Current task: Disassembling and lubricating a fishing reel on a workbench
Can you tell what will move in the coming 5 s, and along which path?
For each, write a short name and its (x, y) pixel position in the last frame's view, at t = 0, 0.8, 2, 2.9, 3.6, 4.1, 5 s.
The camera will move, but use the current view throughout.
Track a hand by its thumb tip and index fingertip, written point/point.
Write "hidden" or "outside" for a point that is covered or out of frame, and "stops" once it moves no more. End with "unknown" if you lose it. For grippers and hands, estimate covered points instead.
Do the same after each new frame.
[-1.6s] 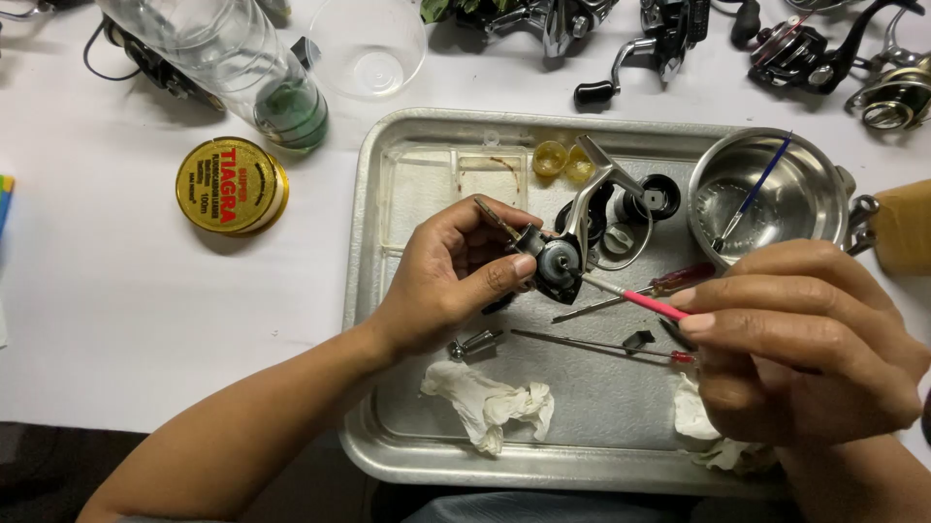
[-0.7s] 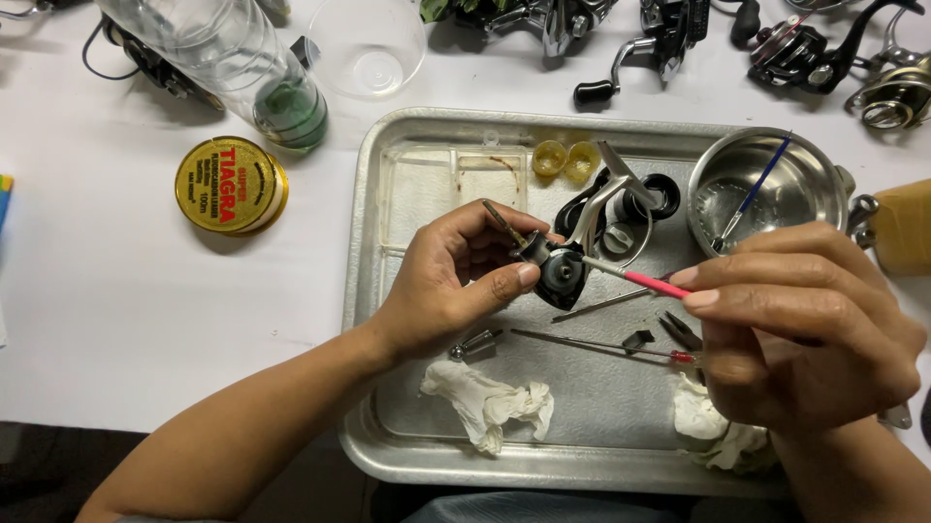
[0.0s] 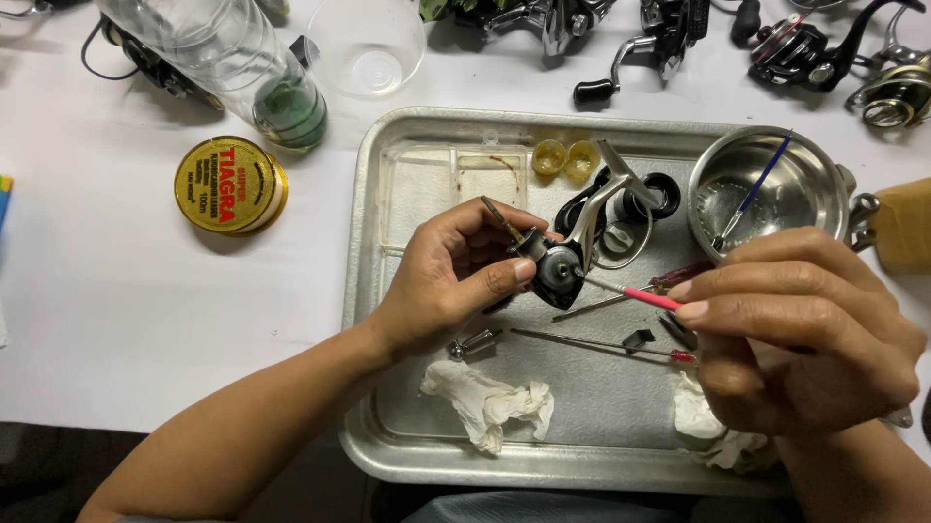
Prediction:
pink-handled brush: (668, 304) (659, 317) (665, 305) (670, 295) (681, 300) (686, 307) (679, 325)
left hand: (530, 270)/(538, 229) (532, 271)/(533, 231) (548, 289)/(546, 251) (549, 290)/(549, 251) (533, 269)/(538, 235) stops
right hand: (713, 350)/(699, 310) (686, 330)/(686, 324) (690, 342)/(684, 306) (707, 350)/(695, 305) (748, 303)/(721, 308) (748, 323)/(729, 311) (734, 371)/(716, 331)

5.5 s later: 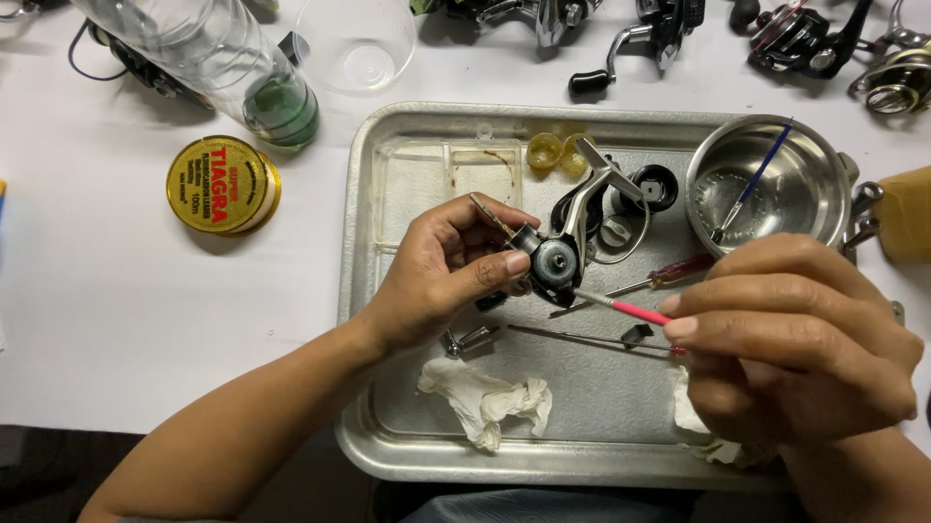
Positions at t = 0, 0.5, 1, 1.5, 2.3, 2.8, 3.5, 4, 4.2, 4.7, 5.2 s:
open black and silver fishing reel body: (556, 253) (558, 258) (562, 264) (542, 230) (499, 178) (501, 189) (522, 196) (531, 212) (535, 216) (540, 223) (541, 227)
pink-handled brush: (660, 320) (671, 321) (684, 323) (717, 301) (691, 135) (667, 149) (769, 154) (679, 269) (666, 286) (652, 295) (647, 301)
left hand: (525, 263)/(530, 228) (527, 267)/(536, 232) (532, 277)/(542, 239) (505, 247)/(508, 205) (470, 205)/(462, 169) (478, 218)/(467, 180) (487, 221)/(484, 187) (496, 226)/(497, 199) (502, 237)/(498, 204) (513, 249)/(503, 213) (515, 251)/(508, 216)
right hand: (688, 382)/(685, 323) (703, 393)/(696, 327) (723, 400)/(711, 325) (804, 392)/(768, 311) (692, 134)/(685, 124) (641, 147)/(643, 136) (819, 151)/(821, 142) (716, 276)/(711, 280) (693, 300)/(696, 299) (686, 314)/(672, 306) (683, 341)/(664, 309)

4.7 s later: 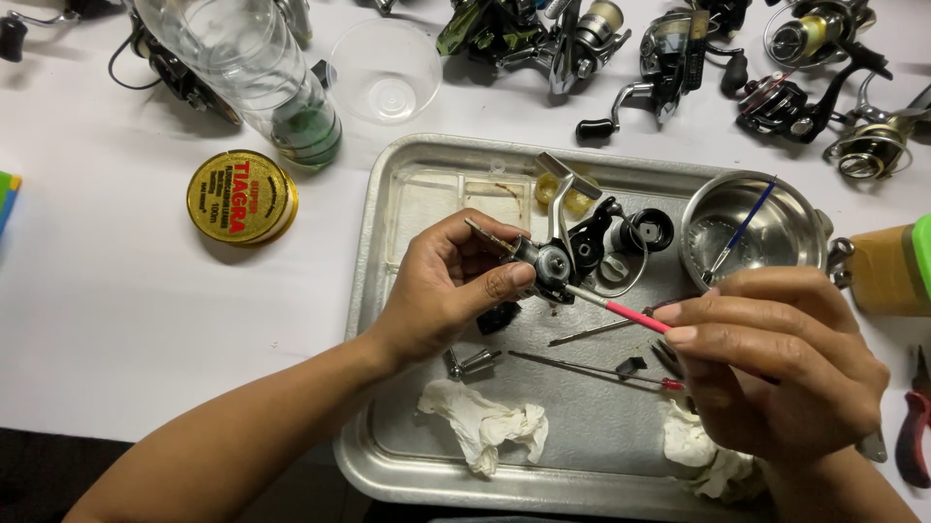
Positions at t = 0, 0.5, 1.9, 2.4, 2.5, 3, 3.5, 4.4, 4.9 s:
open black and silver fishing reel body: (553, 256) (554, 259) (561, 271) (568, 288) (569, 290) (572, 292) (576, 299) stops
pink-handled brush: (660, 328) (655, 334) (687, 313) (688, 310) (682, 313) (675, 330) (682, 335) (686, 329) (695, 322)
left hand: (527, 278)/(518, 244) (529, 279)/(522, 247) (526, 279)/(534, 248) (542, 301)/(545, 269) (544, 305)/(546, 271) (552, 317)/(549, 278) (556, 328)/(560, 287) (558, 329)/(567, 291) (552, 318)/(562, 282)
right hand: (692, 347)/(678, 339) (688, 371)/(669, 342) (728, 305)/(726, 325) (729, 301)/(725, 318) (724, 309)/(718, 318) (722, 357)/(701, 336) (734, 384)/(708, 332) (733, 310)/(719, 324) (737, 316)/(720, 316)

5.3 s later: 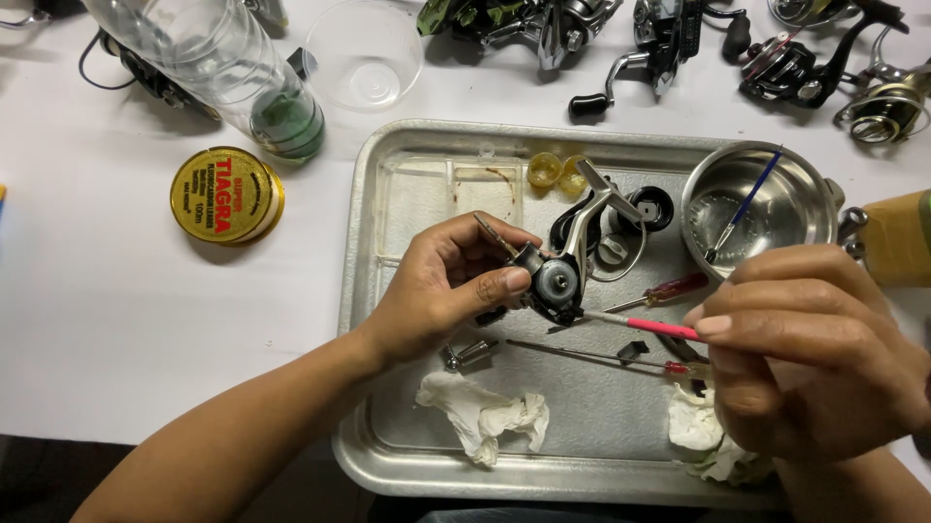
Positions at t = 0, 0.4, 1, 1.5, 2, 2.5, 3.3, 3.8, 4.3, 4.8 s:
pink-handled brush: (684, 333) (680, 323) (713, 296) (676, 319) (675, 325) (676, 323) (675, 337) (663, 357) (685, 325) (708, 306)
right hand: (737, 379)/(713, 329) (738, 370)/(711, 321) (782, 326)/(753, 276) (718, 350)/(697, 311) (641, 323)/(654, 311) (637, 317)/(653, 316) (643, 330)/(663, 326) (633, 346)/(643, 344) (643, 315)/(663, 310) (675, 313)/(710, 283)

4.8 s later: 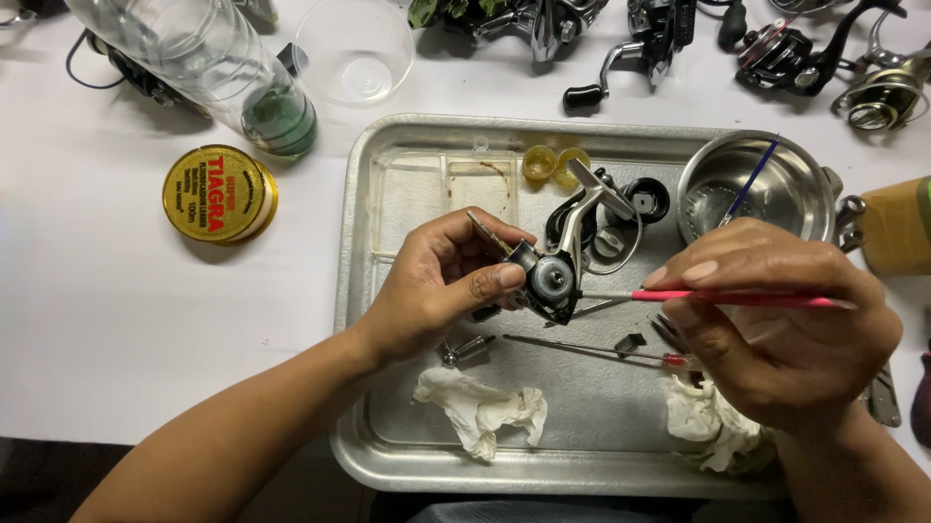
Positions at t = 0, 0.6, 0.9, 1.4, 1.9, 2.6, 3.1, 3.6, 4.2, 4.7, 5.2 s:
open black and silver fishing reel body: (553, 270) (555, 275) (556, 277) (555, 281) (555, 284) (553, 283) (557, 286) (561, 296) (565, 296) (552, 252) (542, 233)
pink-handled brush: (703, 298) (687, 315) (681, 325) (667, 335) (664, 325) (668, 347) (666, 343) (664, 346) (669, 316) (775, 305) (708, 309)
left hand: (520, 275)/(525, 246) (522, 280)/(527, 253) (523, 281)/(530, 254) (527, 283)/(530, 259) (527, 283)/(527, 261) (527, 282)/(525, 263) (530, 292)/(529, 266) (539, 307)/(536, 274) (542, 315)/(547, 278) (517, 275)/(518, 239) (506, 256)/(504, 220)
right hand: (669, 306)/(704, 275) (645, 314)/(675, 297) (647, 314)/(668, 309) (633, 327)/(659, 316) (630, 333)/(653, 317) (643, 349)/(651, 338) (624, 338)/(660, 333) (627, 347)/(650, 335) (635, 312)/(672, 310) (741, 299)/(815, 304) (679, 309)/(729, 305)

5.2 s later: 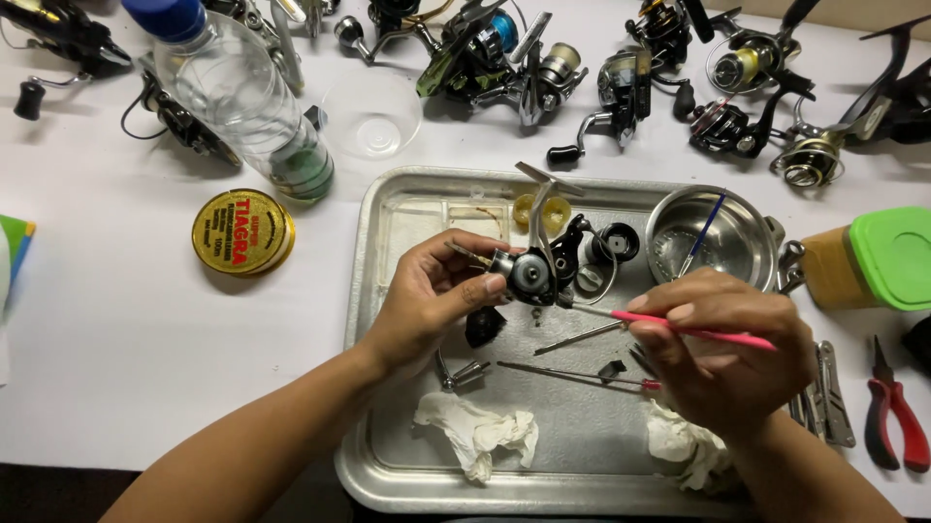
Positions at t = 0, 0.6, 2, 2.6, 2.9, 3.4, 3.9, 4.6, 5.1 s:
open black and silver fishing reel body: (532, 266) (499, 222) (545, 278) (550, 288) (551, 291) (554, 297) (553, 308) (553, 317) (553, 322)
pink-handled brush: (668, 324) (719, 267) (668, 335) (671, 344) (667, 339) (673, 349) (711, 334) (674, 327) (653, 340)
left hand: (503, 284)/(501, 255) (480, 253)/(470, 218) (514, 297)/(515, 267) (516, 306)/(511, 278) (520, 306)/(514, 281) (521, 315)/(519, 287) (523, 326)/(527, 292) (524, 324)/(539, 292) (527, 335)/(540, 300)
right hand: (645, 325)/(683, 320) (694, 265)/(755, 269) (660, 340)/(684, 336) (654, 345)/(685, 342) (641, 333)/(668, 333) (639, 340)/(672, 341) (689, 320)/(730, 321) (640, 320)/(688, 319) (625, 333)/(648, 338)

